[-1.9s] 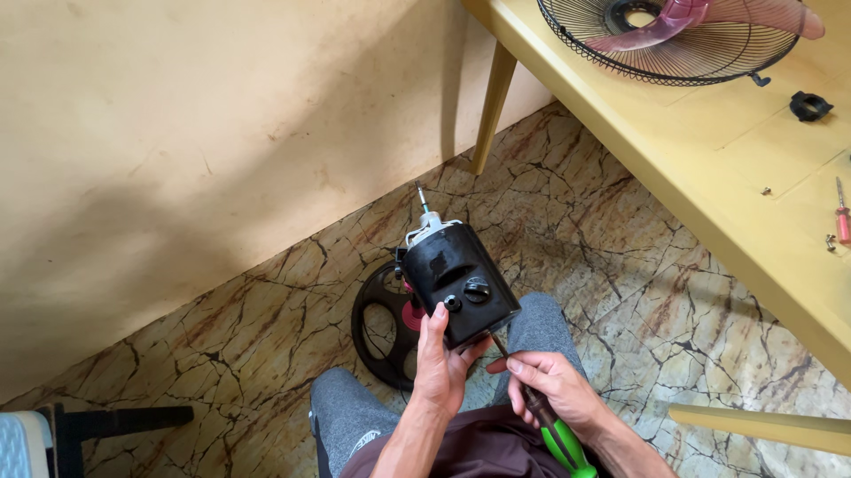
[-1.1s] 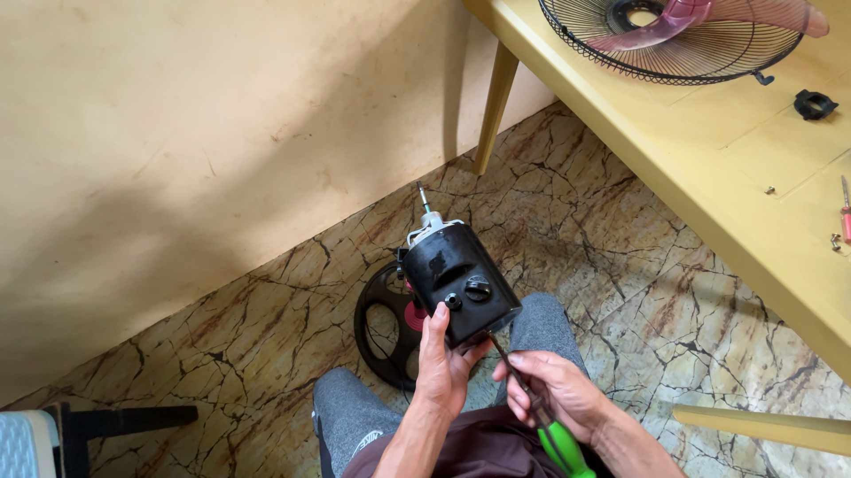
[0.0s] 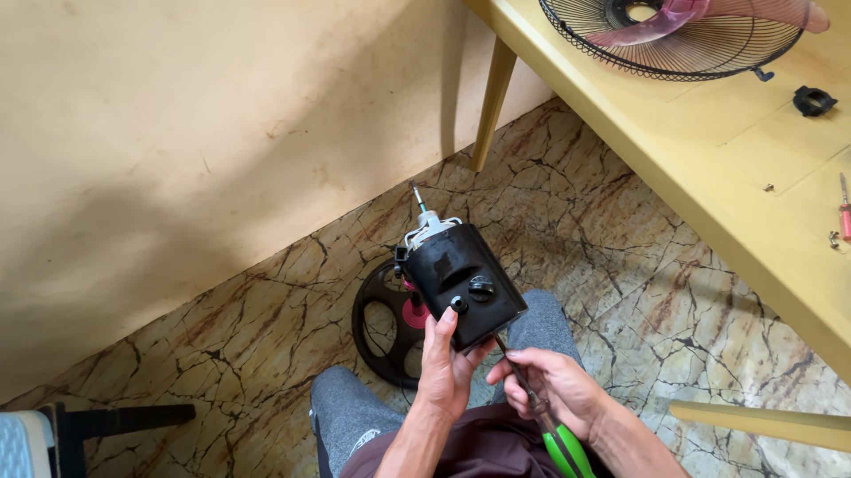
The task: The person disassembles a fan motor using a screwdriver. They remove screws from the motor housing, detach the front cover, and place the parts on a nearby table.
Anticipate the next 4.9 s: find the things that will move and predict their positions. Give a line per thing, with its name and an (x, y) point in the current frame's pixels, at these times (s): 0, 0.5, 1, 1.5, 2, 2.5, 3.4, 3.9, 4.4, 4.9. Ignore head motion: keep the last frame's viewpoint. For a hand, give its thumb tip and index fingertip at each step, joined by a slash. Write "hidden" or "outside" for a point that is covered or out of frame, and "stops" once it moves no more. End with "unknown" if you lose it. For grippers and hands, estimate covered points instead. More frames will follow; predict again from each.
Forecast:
green-handled screwdriver: (547, 425) (554, 425) (555, 426) (559, 410) (553, 390) (529, 392) (535, 387) (538, 377) (545, 368) (515, 305)
right hand: (515, 353)/(497, 379) (512, 364)/(509, 384) (511, 367)/(505, 389) (524, 352)/(514, 372) (516, 326)/(510, 340) (488, 338)/(486, 344) (514, 332)/(510, 334) (531, 315)/(533, 322) (506, 302)/(497, 306) (482, 297)/(482, 284)

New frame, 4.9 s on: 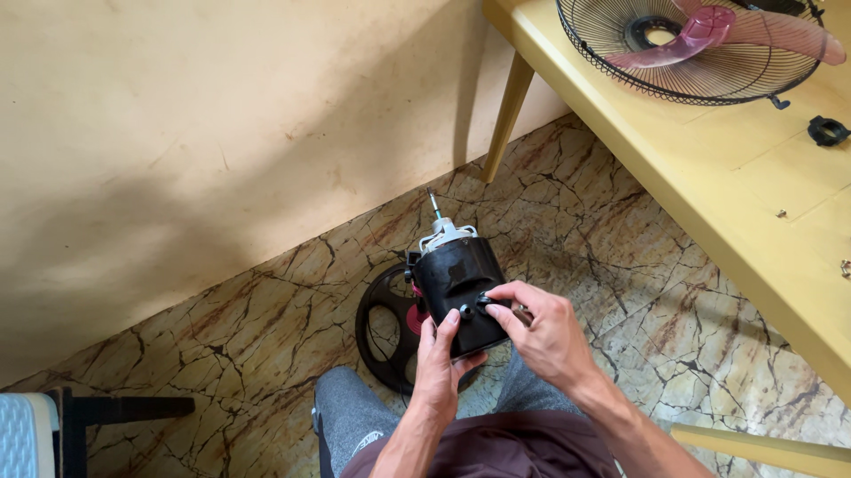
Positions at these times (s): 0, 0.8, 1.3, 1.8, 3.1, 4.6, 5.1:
green-handled screwdriver: (525, 319) (515, 321) (499, 318) (551, 361) (555, 378) (550, 390) (568, 392)
small black control knob: (487, 301) (483, 307) (485, 314) (504, 303) hidden (539, 342) (560, 347)
left hand: (448, 315)/(454, 309) (443, 316)/(452, 310) (446, 317)/(455, 313) (441, 316)/(454, 314) (432, 325)/(452, 326) (410, 325)/(400, 303) (536, 368)/(537, 325)
right hand: (493, 309)/(492, 296) (479, 322)/(490, 291) (472, 335)/(509, 311) (491, 302)/(510, 312) (527, 310)/(524, 337) (539, 321)/(515, 329) (567, 306)/(532, 332)

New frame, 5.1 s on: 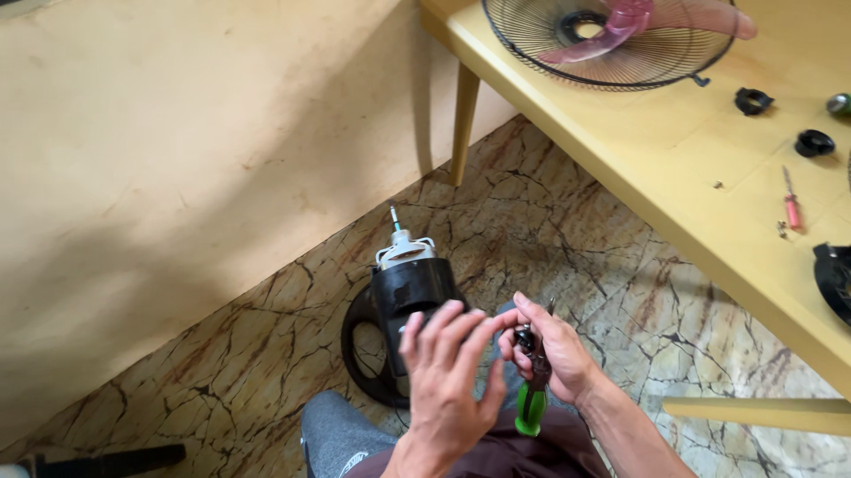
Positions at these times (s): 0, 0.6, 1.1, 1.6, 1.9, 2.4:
green-handled screwdriver: (536, 380) (584, 383) (677, 339) (727, 290) (738, 282) (720, 260)
small black control knob: (524, 337) (579, 335) (648, 265) (676, 201) (685, 194) (691, 185)
left hand: (496, 360)/(490, 319) (577, 349)/(574, 333) (650, 269)/(633, 263) (680, 201)/(661, 199) (690, 193)/(672, 182) (692, 194)/(674, 183)
right hand: (526, 297)/(497, 326) (582, 297)/(544, 325) (668, 277)/(648, 270) (718, 221)/(698, 227) (722, 212)/(738, 223) (716, 198)/(728, 209)

